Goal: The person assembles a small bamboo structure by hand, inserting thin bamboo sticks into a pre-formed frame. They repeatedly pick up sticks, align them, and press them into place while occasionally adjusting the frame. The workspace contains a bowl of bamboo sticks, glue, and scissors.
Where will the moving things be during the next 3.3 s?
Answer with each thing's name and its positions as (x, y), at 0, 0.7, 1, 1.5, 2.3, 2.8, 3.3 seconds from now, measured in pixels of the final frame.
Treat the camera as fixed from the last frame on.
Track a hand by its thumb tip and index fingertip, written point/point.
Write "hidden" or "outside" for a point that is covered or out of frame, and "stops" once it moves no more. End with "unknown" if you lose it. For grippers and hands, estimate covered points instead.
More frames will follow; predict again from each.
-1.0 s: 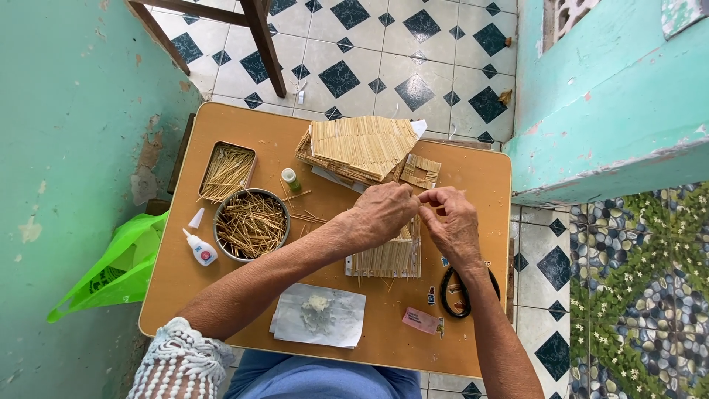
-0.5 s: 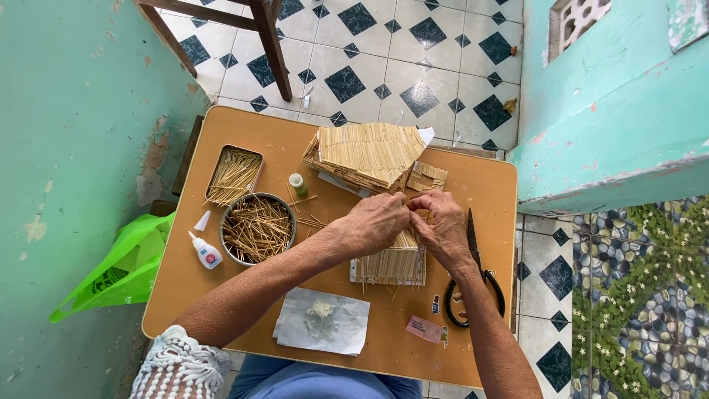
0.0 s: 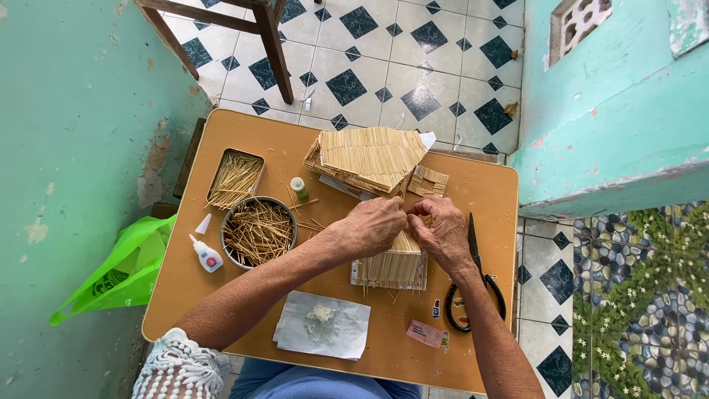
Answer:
thin bamboo stick: (407, 214) (408, 220) (407, 218) (452, 220) (439, 216) stops
left hand: (389, 230)/(395, 231) (385, 231)/(388, 229) (386, 231)/(389, 228) (394, 227)/(397, 227) (407, 229)/(406, 231) (407, 224)/(411, 224) (403, 227)/(414, 221)
right hand: (409, 215)/(411, 214) (412, 217)/(416, 216) (412, 217)/(413, 215) (434, 213)/(432, 206) (437, 219)/(436, 209) stops

